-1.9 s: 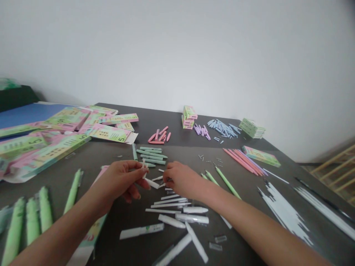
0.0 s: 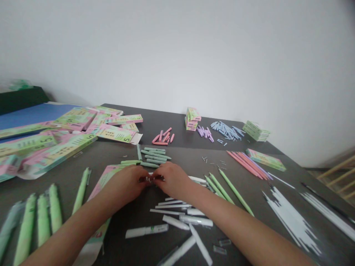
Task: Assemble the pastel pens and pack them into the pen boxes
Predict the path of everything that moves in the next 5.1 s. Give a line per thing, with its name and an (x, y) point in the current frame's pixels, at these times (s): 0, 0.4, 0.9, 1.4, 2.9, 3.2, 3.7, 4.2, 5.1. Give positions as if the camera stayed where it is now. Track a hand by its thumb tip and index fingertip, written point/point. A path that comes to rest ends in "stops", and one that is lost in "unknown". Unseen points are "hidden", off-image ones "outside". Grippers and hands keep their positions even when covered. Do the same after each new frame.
short white pen plunger: (162, 181) (162, 181) (162, 181) (161, 185) (196, 205) (193, 206) (194, 208) (197, 208) (201, 211)
left hand: (145, 181)/(147, 186) (146, 182)/(148, 187) (147, 185)/(148, 185) (147, 165)/(144, 169) (198, 199)/(176, 220) (191, 201)/(174, 223) (187, 206)/(181, 226) (188, 207)/(183, 228) (180, 220)/(195, 214)
right hand: (155, 181)/(153, 182) (157, 181)/(154, 182) (169, 177)/(163, 177) (165, 183)/(162, 183) (197, 207)/(190, 202) (194, 207)/(188, 208) (193, 207)/(193, 212) (196, 202)/(196, 214) (203, 208)/(193, 216)

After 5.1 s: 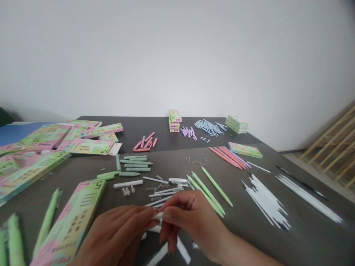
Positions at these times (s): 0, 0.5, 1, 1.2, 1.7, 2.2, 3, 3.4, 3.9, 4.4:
short white pen plunger: (159, 215) (159, 215) (160, 213) (162, 209) (204, 200) (224, 244) (202, 234) (176, 216) (145, 218) (154, 207)
clear plastic pen cap: (204, 237) (204, 237) (204, 237) (204, 237) (204, 237) (204, 237) hidden hidden (153, 193) (146, 197)
left hand: (144, 228)/(159, 218) (146, 226)/(156, 213) (147, 224)/(153, 209) (147, 223)/(152, 206) (149, 203)/(149, 200) (165, 241)/(151, 254) (160, 228)/(165, 226) (161, 219)/(162, 236) (152, 201)/(147, 215) (142, 192)/(145, 198)
right hand: (160, 212)/(159, 220) (159, 214)/(160, 218) (162, 208)/(162, 216) (166, 204)/(168, 211) (209, 200)/(207, 197) (225, 246)/(219, 242) (210, 236)/(200, 240) (181, 216)/(178, 226) (151, 216)/(138, 216) (160, 211)/(151, 208)

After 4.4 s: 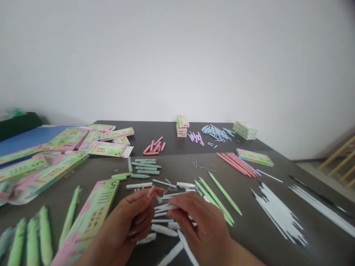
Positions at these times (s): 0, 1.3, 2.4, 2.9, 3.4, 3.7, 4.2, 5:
short white pen plunger: (168, 207) (171, 202) (170, 205) (171, 201) hidden hidden hidden (201, 206)
clear plastic pen cap: (159, 198) (164, 202) (161, 205) (164, 202) (177, 202) (182, 203) (190, 203) (194, 205)
left hand: (157, 192)/(158, 199) (167, 200)/(169, 209) (162, 208)/(167, 211) (166, 208)/(170, 210) (166, 204)/(166, 209) (164, 199)/(165, 205) (169, 202)/(169, 203) (170, 201)/(163, 210)
right hand: (173, 211)/(165, 207) (180, 207)/(167, 196) (177, 203)/(173, 208) (175, 203)/(172, 206) (185, 203)/(184, 211) (197, 200)/(198, 208) (200, 205)/(196, 206) (209, 206)/(208, 208)

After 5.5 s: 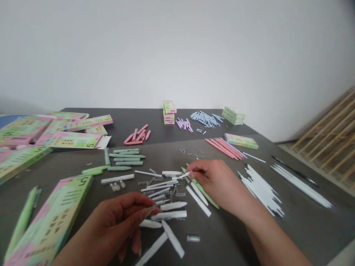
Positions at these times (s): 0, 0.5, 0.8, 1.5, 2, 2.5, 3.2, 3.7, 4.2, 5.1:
short white pen plunger: (184, 176) (194, 177) (197, 180) (198, 186) (198, 188) (192, 184) (189, 183) (184, 188) (171, 192) (157, 199)
left hand: (159, 207)/(155, 213) (174, 196)/(172, 205) (181, 194)/(182, 199) (183, 194)/(182, 198) (183, 194)/(181, 199) (182, 187)/(179, 191) (179, 185)/(175, 198) (173, 186)/(167, 203) (156, 190)/(147, 215) (148, 195)/(137, 221)
right hand: (193, 174)/(188, 180) (202, 176)/(197, 179) (204, 179)/(200, 182) (206, 185)/(202, 188) (206, 187)/(203, 190) (201, 183)/(197, 187) (198, 183)/(194, 186) (194, 191)/(191, 192) (178, 192)/(179, 190) (168, 194)/(156, 197)

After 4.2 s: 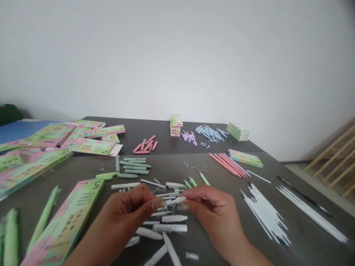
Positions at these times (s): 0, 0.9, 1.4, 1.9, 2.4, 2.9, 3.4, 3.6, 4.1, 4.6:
white pen barrel with clear clip: hidden hidden hidden hidden hidden hidden (112, 250) (112, 250) (115, 251) (116, 223)
short white pen plunger: (175, 201) (162, 206) (161, 212) (159, 213) (159, 214) (159, 224) (167, 216) (175, 198) (170, 208) (168, 212)
left hand: (163, 198)/(153, 221) (156, 202)/(144, 226) (151, 209)/(145, 229) (149, 212)/(148, 228) (149, 215)/(149, 226) (147, 230)/(155, 230) (130, 220)/(141, 200) (117, 200)/(117, 209) (101, 258)/(119, 244) (111, 230)/(121, 210)
right hand: (181, 202)/(182, 200) (173, 203)/(162, 204) (165, 212)/(162, 212) (160, 215)/(163, 216) (160, 212)/(163, 219) (158, 229)/(155, 228) (167, 216)/(167, 221) (177, 196)/(175, 202) (173, 205)/(169, 209) (170, 209)/(166, 212)

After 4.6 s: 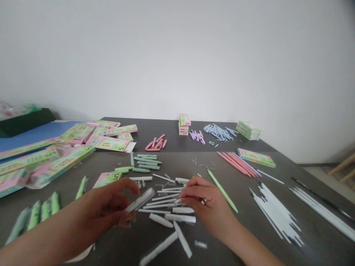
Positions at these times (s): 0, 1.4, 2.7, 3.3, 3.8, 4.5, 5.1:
white pen barrel with clear clip: (139, 202) (156, 199) (135, 193) (133, 193) (130, 191) (131, 196) (146, 205)
short white pen plunger: (179, 201) (179, 196) (203, 194) hidden hidden hidden hidden
thin white pen tube: hidden hidden (164, 199) (164, 199) (162, 199) (158, 187) (164, 200)
left hand: (132, 211)/(139, 196) (168, 195)/(166, 205) (141, 191)/(147, 164) (139, 190)/(144, 172) (141, 193)/(147, 185) (143, 206)/(153, 202) (149, 213)/(165, 199)
right hand: (180, 199)/(177, 201) (183, 198)/(173, 194) (203, 196)/(197, 200) (184, 196)/(179, 198) (175, 200)/(173, 197) (178, 183)/(173, 189) (159, 204)/(160, 202)

